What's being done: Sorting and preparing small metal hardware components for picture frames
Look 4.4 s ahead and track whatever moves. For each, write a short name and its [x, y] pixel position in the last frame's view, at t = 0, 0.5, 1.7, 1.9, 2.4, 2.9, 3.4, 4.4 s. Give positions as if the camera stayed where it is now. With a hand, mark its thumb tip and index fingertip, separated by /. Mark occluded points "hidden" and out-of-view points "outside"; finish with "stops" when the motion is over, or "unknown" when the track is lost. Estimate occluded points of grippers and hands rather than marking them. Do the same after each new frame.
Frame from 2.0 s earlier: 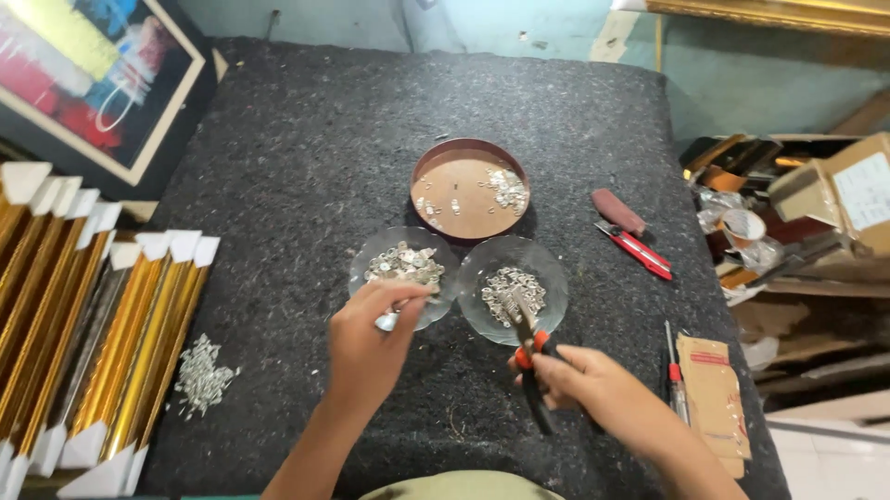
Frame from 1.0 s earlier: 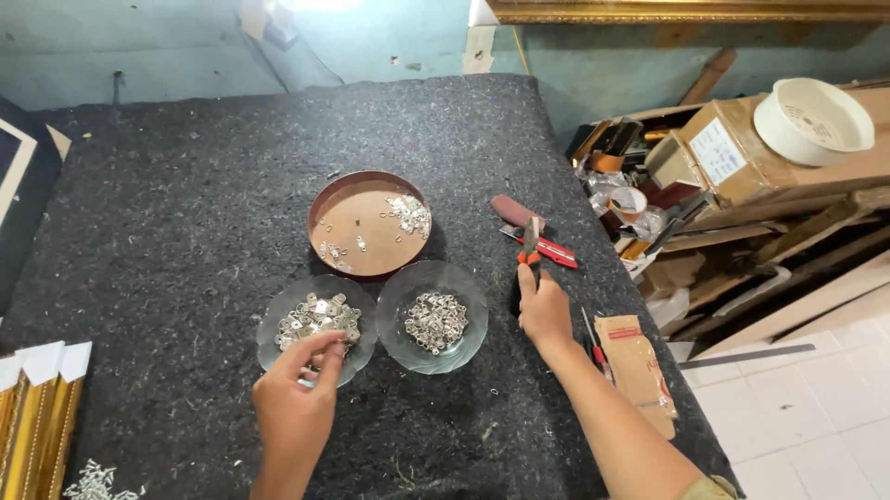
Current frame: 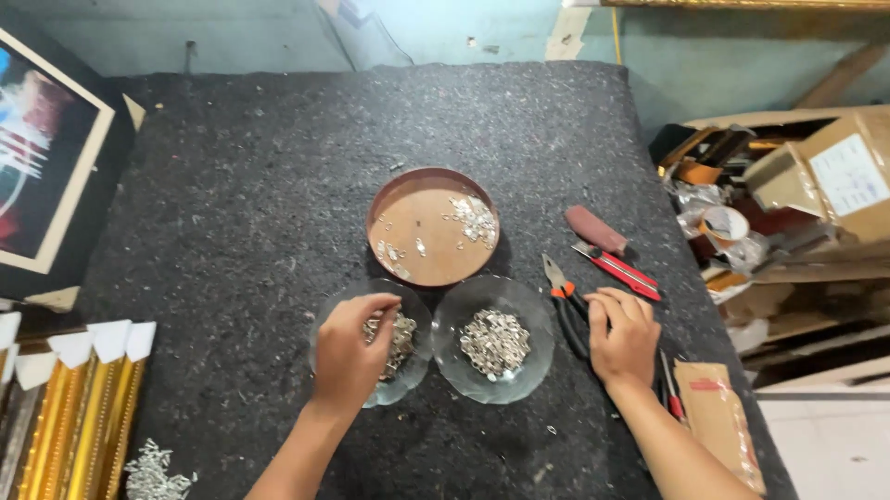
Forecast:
small metal frame hanger: [420, 247] [423, 242] hidden hidden [399, 419] [383, 479] [433, 493] outside
left hand: [392, 312]/[399, 303] [415, 248]/[421, 240] [462, 238]/[466, 241] [464, 245]/[452, 247] [396, 409]/[379, 445] [383, 475]/outside [434, 499]/outside outside
right hand: [597, 306]/[585, 299] [590, 303]/[583, 297] [589, 302]/[588, 301] [592, 308]/[585, 301] [590, 311]/[587, 305] [567, 346]/[561, 334] [447, 498]/outside [458, 483]/[454, 494]

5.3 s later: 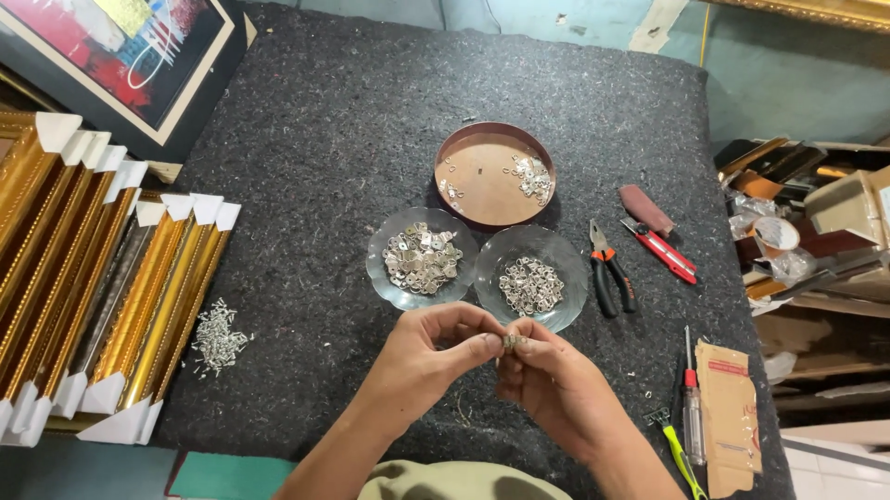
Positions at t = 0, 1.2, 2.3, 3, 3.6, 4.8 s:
left hand: [502, 339]/[508, 343] [499, 327]/[498, 331] [523, 365]/[520, 347] [509, 354]/[513, 351] [504, 335]/[510, 345] [514, 342]/[515, 344]
right hand: [514, 345]/[514, 349] [514, 342]/[511, 351] [530, 355]/[536, 368] [519, 358]/[522, 344] [521, 347]/[523, 341] [525, 349]/[528, 355]

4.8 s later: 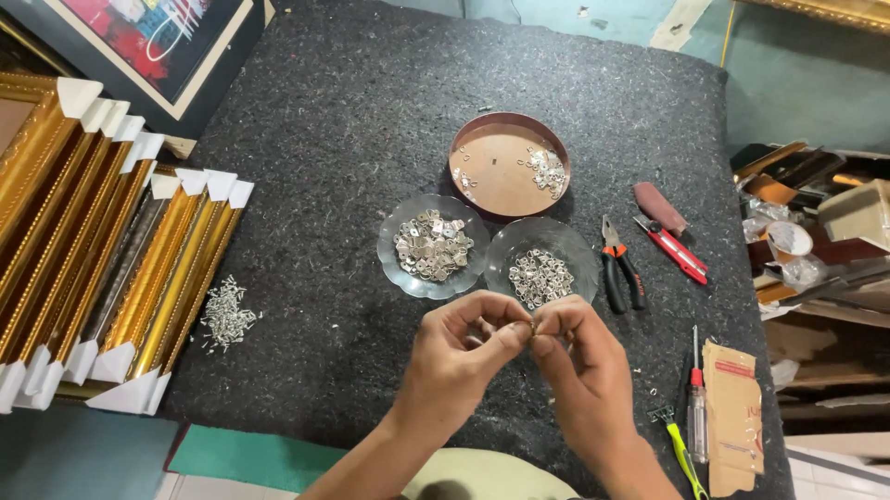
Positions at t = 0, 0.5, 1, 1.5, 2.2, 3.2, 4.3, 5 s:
pliers with black and orange handles: [616, 257] [616, 257] [616, 257] [616, 257] [616, 257] [670, 267] [507, 354] [513, 370]
small metal frame hanger: [533, 326] [532, 311] [536, 310] [539, 309] [499, 299] [495, 330] [457, 290] [460, 302]
left hand: [530, 328]/[531, 329] [526, 320]/[532, 309] [528, 319]/[537, 307] [530, 319]/[540, 306] [499, 304]/[501, 303] [499, 334]/[499, 340] [452, 284]/[444, 292] [464, 291]/[451, 295]
right hand: [540, 335]/[542, 342] [541, 317]/[532, 314] [543, 317]/[537, 319] [545, 317]/[537, 315] [615, 284]/[597, 274] [679, 256]/[687, 284] [513, 343]/[541, 399] [502, 357]/[514, 421]

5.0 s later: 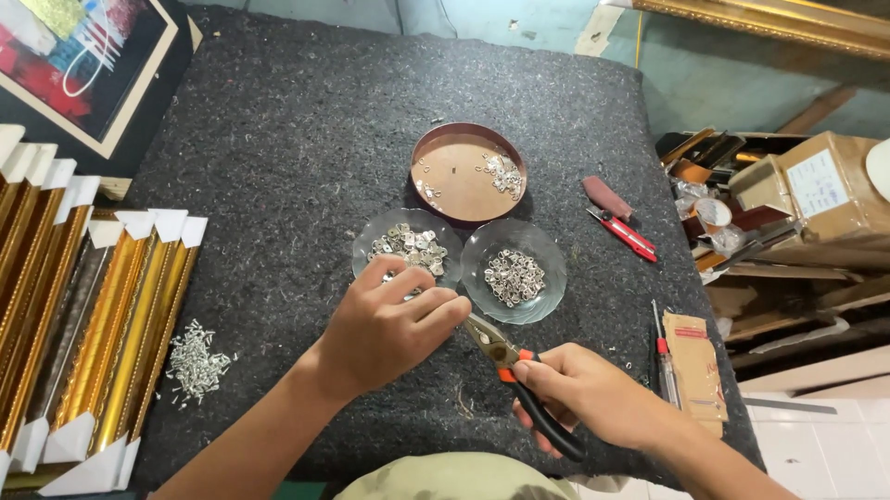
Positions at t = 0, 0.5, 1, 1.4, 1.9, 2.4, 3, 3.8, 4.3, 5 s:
pliers with black and orange handles: [517, 371] [503, 373] [601, 240] [575, 236] stops
small metal frame hanger: [466, 314] [437, 320] [417, 305] [486, 269] [522, 227] [439, 174] hidden hidden hidden hidden
left hand: [468, 302]/[457, 309] [430, 317]/[427, 318] [417, 314]/[415, 306] [482, 274]/[483, 270] [515, 230]/[521, 227] [434, 175]/[439, 170] [435, 176]/[443, 182] [489, 163]/[502, 174] [467, 166]/[474, 169] [489, 167]/[492, 172]
right hand: [508, 360]/[529, 419] [508, 370]/[490, 411] [589, 257]/[598, 268] [577, 253]/[588, 245] [580, 249]/[591, 246] stops

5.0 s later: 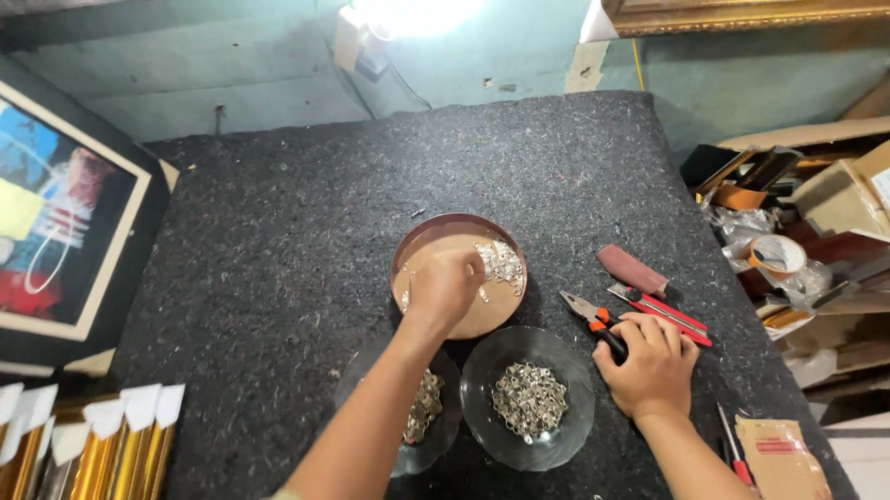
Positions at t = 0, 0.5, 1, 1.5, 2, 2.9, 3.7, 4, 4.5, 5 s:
small metal frame hanger: hidden [533, 480] outside outside outside outside outside outside outside outside
left hand: [478, 274]/[482, 278] [537, 480]/[536, 486] outside outside outside outside outside outside outside outside
right hand: [605, 345]/[613, 340] [610, 354]/[618, 347] outside outside outside outside outside outside outside outside

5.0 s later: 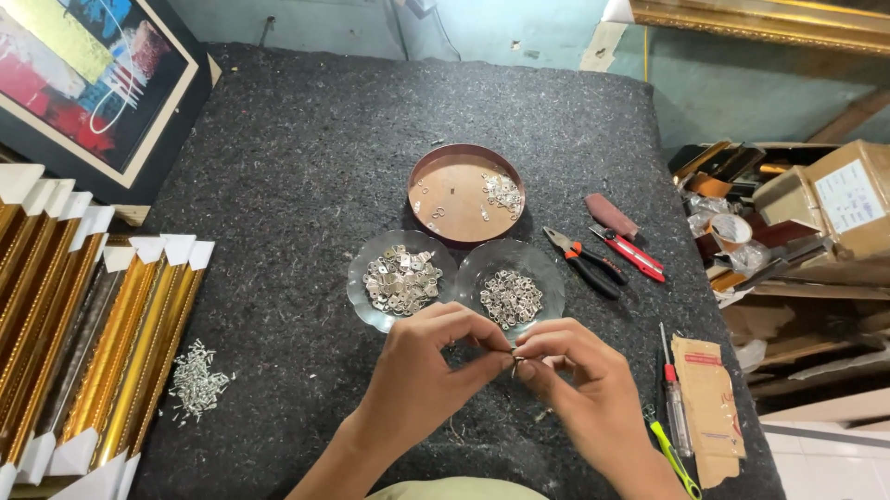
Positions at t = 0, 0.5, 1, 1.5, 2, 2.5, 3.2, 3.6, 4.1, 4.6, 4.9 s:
small metal frame hanger: [515, 360] [520, 364] [520, 363] [522, 364] [522, 358] [528, 345] [521, 346] [515, 356] [518, 361] [526, 360] [539, 353]
left hand: [506, 359]/[505, 351] [521, 377]/[505, 356] [515, 380]/[509, 362] [511, 363]/[509, 368] [518, 357]/[511, 354] [516, 354]/[518, 349] [515, 339]/[515, 358] [511, 345]/[510, 370] [517, 342]/[518, 363] [522, 351]/[523, 358] [528, 354]/[530, 358]
right hand: [521, 364]/[517, 366] [529, 361]/[527, 362] [530, 365]/[527, 367] [532, 365]/[531, 368] [526, 364]/[536, 355] [532, 355]/[553, 335] [521, 358]/[526, 344] [512, 368]/[524, 366] [521, 368]/[526, 376] [528, 369]/[536, 365] [545, 358]/[549, 361]

